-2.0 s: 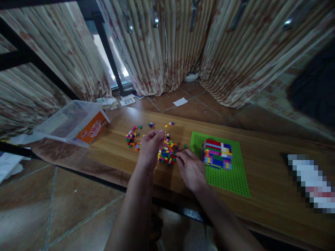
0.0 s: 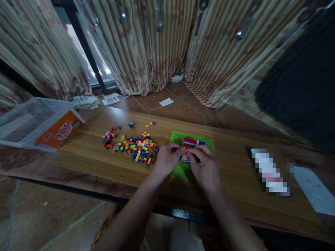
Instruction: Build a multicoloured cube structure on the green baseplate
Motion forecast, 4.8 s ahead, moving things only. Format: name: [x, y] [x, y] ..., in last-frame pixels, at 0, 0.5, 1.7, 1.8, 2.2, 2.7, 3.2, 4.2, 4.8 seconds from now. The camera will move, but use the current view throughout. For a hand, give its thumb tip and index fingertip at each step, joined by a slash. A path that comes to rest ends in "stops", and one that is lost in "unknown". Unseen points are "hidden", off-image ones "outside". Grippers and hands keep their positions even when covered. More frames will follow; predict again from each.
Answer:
left hand: [184, 149]/[184, 153] [184, 149]/[184, 153] [181, 150]/[183, 153] [181, 150]/[183, 153] [181, 150]/[183, 153] [181, 149]/[183, 153] [180, 150]/[183, 153] [145, 144]/[149, 141] [152, 146]/[156, 144]
right hand: [189, 152]/[185, 152] [189, 152]/[184, 152] [189, 152]/[185, 151] [189, 151]/[185, 151] [188, 151]/[184, 151] [190, 154]/[184, 151] [189, 154]/[183, 153] [198, 150]/[195, 149] [198, 150]/[195, 149]

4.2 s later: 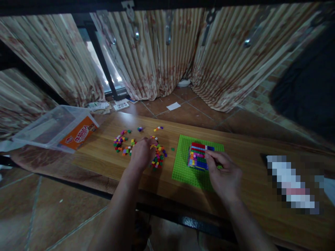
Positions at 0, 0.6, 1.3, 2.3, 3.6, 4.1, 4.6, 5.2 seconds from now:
left hand: [153, 147]/[157, 145] [160, 150]/[164, 148] [163, 148]/[166, 149] [198, 160]/[199, 161] [189, 158]/[194, 158] [189, 164]/[196, 158] [187, 160]/[193, 157] [163, 153]/[166, 153]
right hand: [207, 155]/[204, 154] [207, 155]/[203, 154] [208, 155]/[205, 154] [199, 160]/[197, 159] [197, 160]/[192, 160] [198, 162]/[191, 160] [199, 161]/[193, 159] [209, 157]/[206, 155]

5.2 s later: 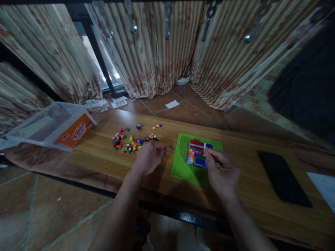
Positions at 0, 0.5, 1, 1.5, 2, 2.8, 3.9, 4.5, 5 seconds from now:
small green brick: hidden hidden hidden [197, 156] [204, 153] [195, 154] [196, 153] hidden hidden
left hand: [161, 151]/[165, 151] [156, 158]/[165, 158] [169, 153]/[173, 152] [200, 155]/[200, 154] [183, 151]/[186, 150] [187, 156]/[192, 153] [181, 153]/[186, 150] [162, 126]/[164, 125] [154, 141]/[154, 143]
right hand: [207, 154]/[204, 152] [205, 155]/[202, 153] [205, 154]/[202, 152] [196, 161]/[195, 153] [206, 156]/[202, 151] [199, 157]/[193, 153] [201, 156]/[197, 155] [210, 156]/[205, 153] [212, 155]/[208, 152]

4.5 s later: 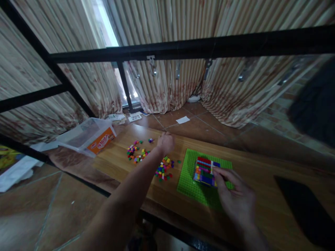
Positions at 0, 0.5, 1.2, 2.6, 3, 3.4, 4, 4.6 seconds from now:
few small purple, white and green bricks: [151, 140] [151, 140] hidden [192, 168] [186, 170] [185, 170] stops
left hand: [172, 140]/[173, 139] [163, 153]/[163, 155] [156, 146]/[157, 144] [193, 172]/[193, 167] [187, 167]/[189, 167] [197, 172]/[192, 178] [185, 168]/[186, 172] [179, 163]/[188, 158]
right hand: [216, 173]/[212, 170] [218, 172]/[214, 169] [216, 171]/[211, 168] [199, 171]/[199, 170] [195, 171]/[196, 167] [194, 173]/[193, 168] [202, 172]/[202, 167] [186, 173]/[182, 166]

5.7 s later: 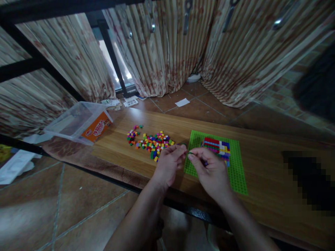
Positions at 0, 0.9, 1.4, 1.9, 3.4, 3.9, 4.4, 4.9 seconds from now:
small yellow brick: hidden hidden hidden hidden [220, 154] [194, 163] [177, 157] hidden
left hand: [189, 145]/[183, 153] [164, 141]/[164, 141] [165, 141]/[165, 141] [161, 138]/[160, 137] [206, 155]/[208, 149] [185, 143]/[188, 140] [129, 146]/[131, 142] [128, 130]/[128, 126]
right hand: [190, 156]/[188, 157] [183, 153]/[176, 144] [184, 155]/[177, 141] [174, 144]/[169, 139] [220, 156]/[215, 149] [195, 164]/[188, 162] [179, 160]/[173, 154] [181, 158]/[175, 154]

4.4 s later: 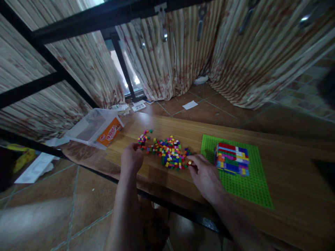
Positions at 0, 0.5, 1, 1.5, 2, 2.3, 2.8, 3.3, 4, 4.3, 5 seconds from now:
bunch of loose multicoloured bricks: [144, 140] [145, 140] [156, 145] [163, 148] [168, 148] stops
small teal-green brick: hidden hidden hidden hidden hidden hidden hidden [223, 155] [250, 158] [232, 159] [230, 159]
left hand: [141, 150]/[142, 146] [140, 134]/[139, 131] [152, 133]/[156, 131] [158, 141]/[160, 133] [160, 141]/[164, 140] [162, 140]/[164, 140] [163, 140]/[163, 141] [225, 153]/[221, 156] [211, 148]/[211, 153] [220, 156]/[220, 154] [218, 158]/[220, 156]
right hand: [193, 166]/[185, 160] [194, 164]/[188, 160] [198, 168]/[193, 166] [201, 169]/[195, 168] [206, 170]/[198, 169] [207, 171]/[199, 169] [207, 172]/[198, 170] [225, 165]/[225, 154] [252, 160]/[245, 155] [234, 162]/[230, 156] [238, 162]/[232, 157]

